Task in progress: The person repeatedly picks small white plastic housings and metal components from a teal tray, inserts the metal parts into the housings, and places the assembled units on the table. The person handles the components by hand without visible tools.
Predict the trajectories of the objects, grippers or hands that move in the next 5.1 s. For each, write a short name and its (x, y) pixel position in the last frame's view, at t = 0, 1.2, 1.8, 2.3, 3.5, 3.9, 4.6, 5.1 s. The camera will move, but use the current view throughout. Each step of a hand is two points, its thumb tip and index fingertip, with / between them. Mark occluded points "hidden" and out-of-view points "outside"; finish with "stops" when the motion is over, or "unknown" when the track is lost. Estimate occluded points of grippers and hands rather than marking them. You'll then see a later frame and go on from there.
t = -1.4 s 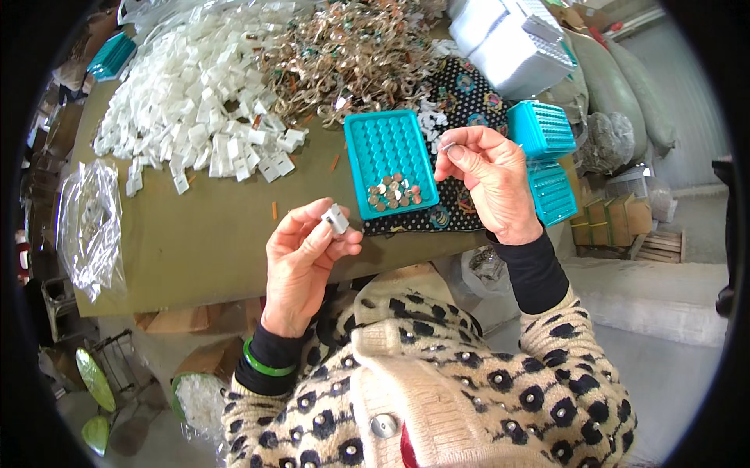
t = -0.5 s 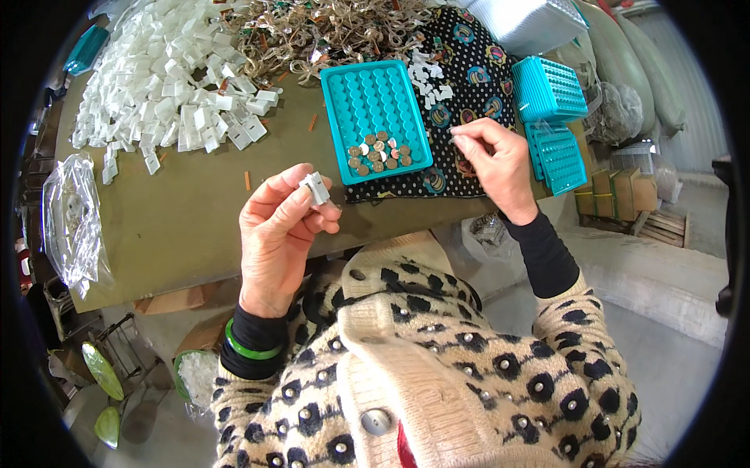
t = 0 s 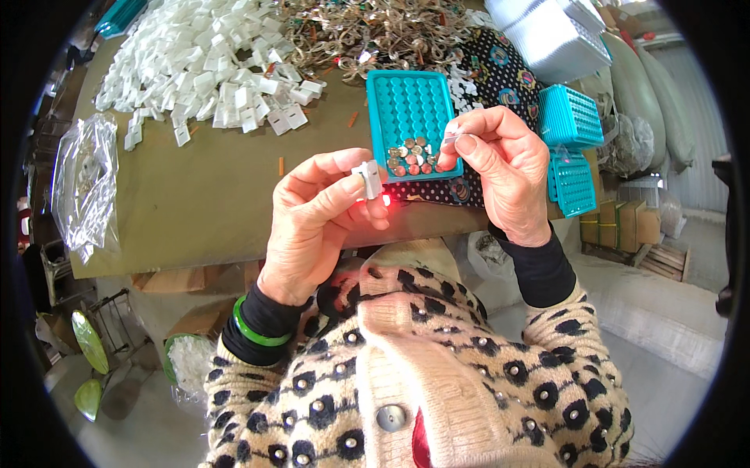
white plastic battery housing: (368, 179) (360, 178) (365, 189) (325, 169) (335, 173) (337, 169) (335, 179) (323, 176)
small white plastic tab: (451, 136) (364, 159) (369, 163) (367, 115) hidden hidden hidden hidden
left hand: (351, 179)/(360, 156) (346, 174)/(353, 165) (352, 186)/(358, 176) (302, 168)/(320, 149) (318, 160)/(332, 148) (323, 159)/(334, 147) (331, 160)/(339, 162) (342, 149)/(342, 144)
right hand: (463, 140)/(459, 136) (373, 169)/(378, 162) (385, 184)/(381, 176) (389, 128)/(384, 125) (484, 148)/(486, 143) (492, 118)/(503, 125) (494, 50)/(493, 50) (439, 52)/(432, 58)

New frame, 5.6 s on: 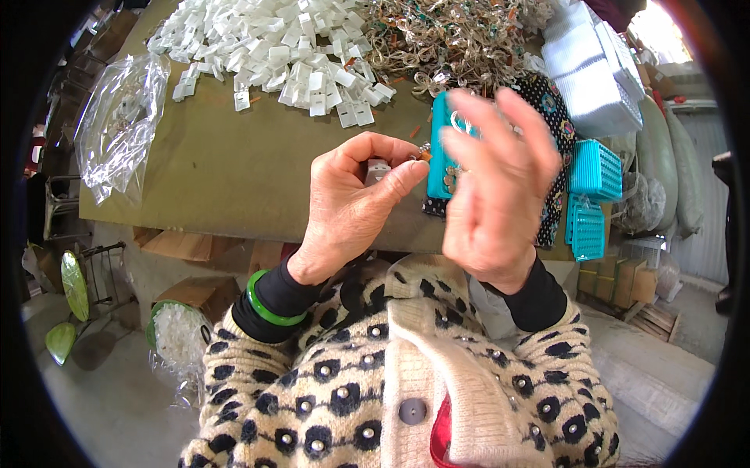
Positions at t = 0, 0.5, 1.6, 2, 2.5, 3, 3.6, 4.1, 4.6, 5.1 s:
white plastic battery housing: (377, 171) (394, 208) hidden hidden (209, 140) (383, 170) (374, 171) (372, 178) (356, 178) (348, 174)
white hinged plastic housing: hidden hidden hidden hidden (248, 107) (409, 159) (397, 152) (399, 157) (391, 153) (375, 151)
small circuit board with coiled wire: (427, 151) (429, 183) (393, 189) (386, 181) (391, 180) (430, 174) (427, 160) (425, 168) (405, 164) (395, 167)
left hand: (422, 165)/(416, 157) (407, 172)/(412, 180) (236, 90)/(224, 93) (228, 101)/(224, 101) (240, 121)/(236, 127) (407, 184)/(403, 150) (390, 172)/(391, 151) (393, 187)/(390, 157) (389, 183)/(384, 155) (383, 175)/(371, 151)
right hand: (458, 162)/(460, 130) (441, 187)/(443, 181) (403, 195)/(401, 188) (394, 188)/(393, 184) (399, 186)/(402, 180) (435, 179)/(435, 175) (436, 168)/(437, 157) (437, 172)/(443, 165) (421, 163)/(416, 163) (409, 180)/(401, 173)

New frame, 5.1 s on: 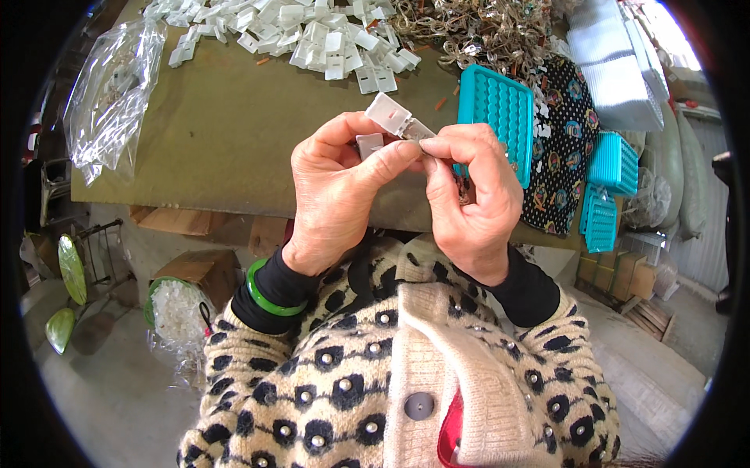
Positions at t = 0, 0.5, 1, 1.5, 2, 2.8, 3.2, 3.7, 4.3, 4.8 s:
white plastic battery housing: (369, 145) (386, 174) (365, 171) (394, 178) (397, 169) (403, 160) (405, 160) (416, 161) (411, 162) (403, 159)
white hinged plastic housing: (401, 122) (405, 126) (395, 147) (422, 167) (424, 164) (439, 144) (451, 143) (464, 144) (459, 145) (452, 142)
small circuit board with coiled wire: (423, 140) (425, 143) (411, 160) (423, 180) (417, 172) (436, 159) (444, 158) (455, 158) (450, 158) (443, 154)
stack of button batteries: hidden hidden hidden hidden hidden (488, 143) (488, 146) (479, 151) (464, 157) (463, 152)
left hand: (409, 148)/(396, 121) (404, 139)/(404, 135) (408, 161)/(380, 110) (420, 182)/(423, 166) (420, 180)/(424, 162) (435, 166)/(437, 138) (447, 169)/(445, 138) (459, 170)/(457, 140) (454, 171)/(453, 140) (448, 168)/(446, 138)
right hand: (437, 157)/(431, 148) (438, 150)/(444, 149) (427, 176)/(428, 166) (514, 151)/(520, 145) (497, 149)/(506, 147) (494, 149)/(497, 141) (493, 148)/(501, 142) (470, 165)/(475, 154) (471, 163)/(482, 154) (471, 163)/(478, 149)

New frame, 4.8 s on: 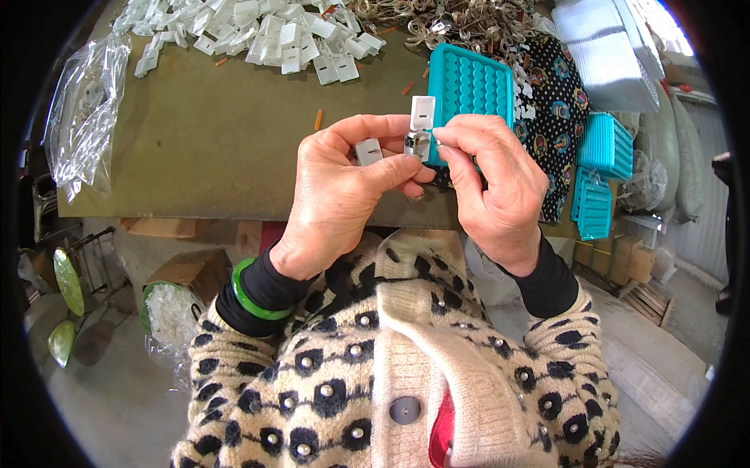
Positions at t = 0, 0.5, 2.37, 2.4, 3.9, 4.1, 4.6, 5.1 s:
white plastic battery housing: (368, 151) (371, 147) (361, 149) (361, 150) (360, 166) (345, 165) hidden hidden
white hinged plastic housing: (421, 129) (415, 131) (412, 122) (413, 122) (407, 155) (393, 155) (385, 173) (364, 150)
small circuit board with coiled wire: (411, 143) (406, 142) (406, 139) (406, 139) (393, 157) (380, 155) hidden hidden
stack of button batteries: (431, 139) (429, 140) (416, 141) (416, 141) (405, 164) (391, 160) hidden hidden
left hand: (416, 158)/(415, 125) (410, 155)/(410, 125) (391, 143)/(402, 118) (391, 143)/(402, 119) (385, 163)/(382, 146) (372, 161)/(371, 144) (359, 147)/(366, 159) (350, 149)/(355, 124)
right hand: (443, 151)/(447, 135) (440, 145)/(449, 137) (434, 131)/(444, 119) (434, 131)/(444, 119) (417, 139)/(421, 130) (397, 151)/(400, 130) (366, 175)/(372, 138) (523, 161)/(527, 147)

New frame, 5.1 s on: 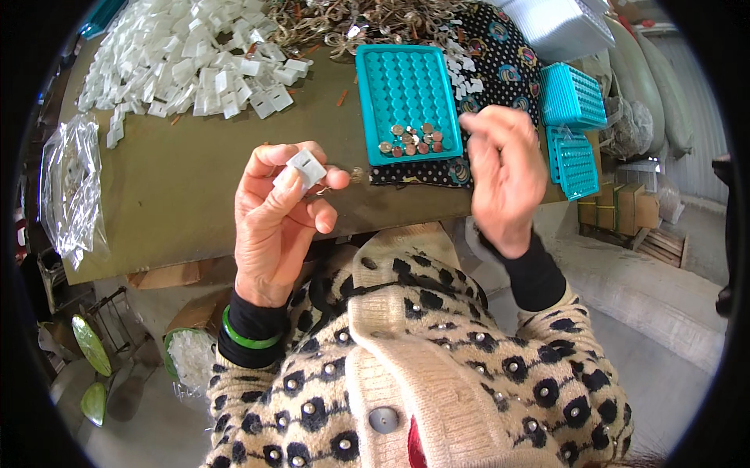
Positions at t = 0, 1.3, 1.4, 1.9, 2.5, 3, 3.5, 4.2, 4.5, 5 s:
white plastic battery housing: hidden hidden hidden (300, 186) (282, 179) (269, 174) (266, 188) (262, 212) (260, 224) hidden
white hinged plastic housing: (301, 171) (347, 172) (344, 171) (342, 179) (309, 162) (300, 163) (284, 178) (243, 188) (270, 205) (274, 241)
small circuit board with coiled wire: hidden hidden hidden hidden hidden (263, 47) (295, 3) (284, 152) (286, 163) (309, 204)
small white plastic tab: hidden (359, 162) (354, 166) (342, 166) hidden hidden hidden hidden hidden hidden
left hand: (287, 174)/(289, 149) (323, 165)/(343, 145) (320, 164)/(338, 145) (322, 170)/(332, 155) (287, 157)/(304, 136) (286, 148)/(297, 139) (281, 154)/(290, 140) (266, 160)/(269, 150) (252, 173)/(266, 167) (270, 204)/(283, 212)
right hand: (471, 136)/(469, 121) (374, 158)/(374, 154) (370, 160)/(369, 157) (358, 163)/(350, 164) (327, 136)/(323, 133) (265, 41)/(249, 37) outside (299, 158)/(298, 140) (310, 164)/(305, 156) (338, 178)/(340, 187)

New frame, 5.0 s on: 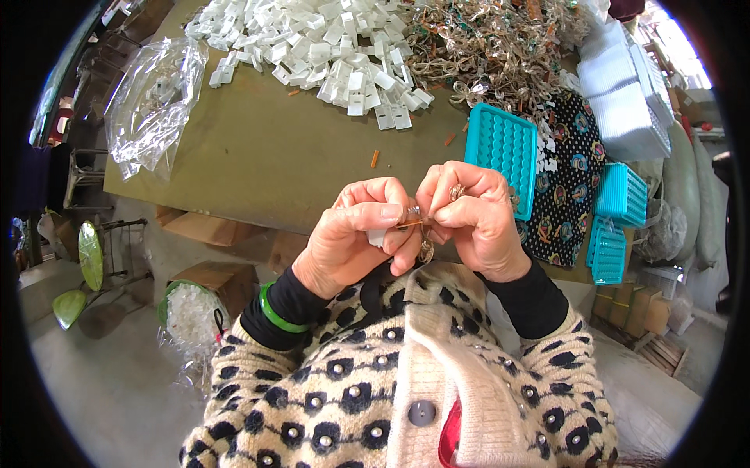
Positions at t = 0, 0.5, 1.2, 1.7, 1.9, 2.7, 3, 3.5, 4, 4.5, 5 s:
white plastic battery housing: hidden hidden hidden (354, 199) (366, 207) hidden hidden (385, 214) (386, 221) (387, 229) (419, 236)
white hinged plastic housing: (377, 235) (315, 132) (350, 147) (350, 167) (367, 171) (390, 182) (387, 179) (375, 181) (363, 181) (384, 197) (418, 204)
white hinged plastic housing: hidden hidden (388, 125) (397, 146) (408, 147) (431, 156) (428, 155) (406, 159) (393, 157) (421, 178) (437, 202)
small circuit board with coiled wire: (416, 216) (409, 188) (410, 110) (445, 124) (433, 158) (433, 177) (437, 177) (424, 175) (410, 172) (420, 191) (435, 208)
left hand: (390, 204)/(392, 215) (355, 124)/(345, 123) (375, 136)/(364, 131) (382, 160)/(390, 138) (396, 173)/(405, 145) (427, 187)/(422, 162) (426, 182)/(418, 163) (411, 177)/(403, 163) (399, 171)/(386, 146) (412, 192)/(417, 180) (437, 218)/(442, 202)
right hand: (441, 205)/(443, 212) (419, 196)/(420, 187) (425, 121)/(416, 110) (454, 136)/(446, 123) (442, 169)/(444, 162) (448, 190)/(450, 182) (448, 195)/(446, 184) (441, 179)/(445, 180) (424, 188)/(426, 181) (511, 198)/(518, 188) (525, 185)/(529, 184)

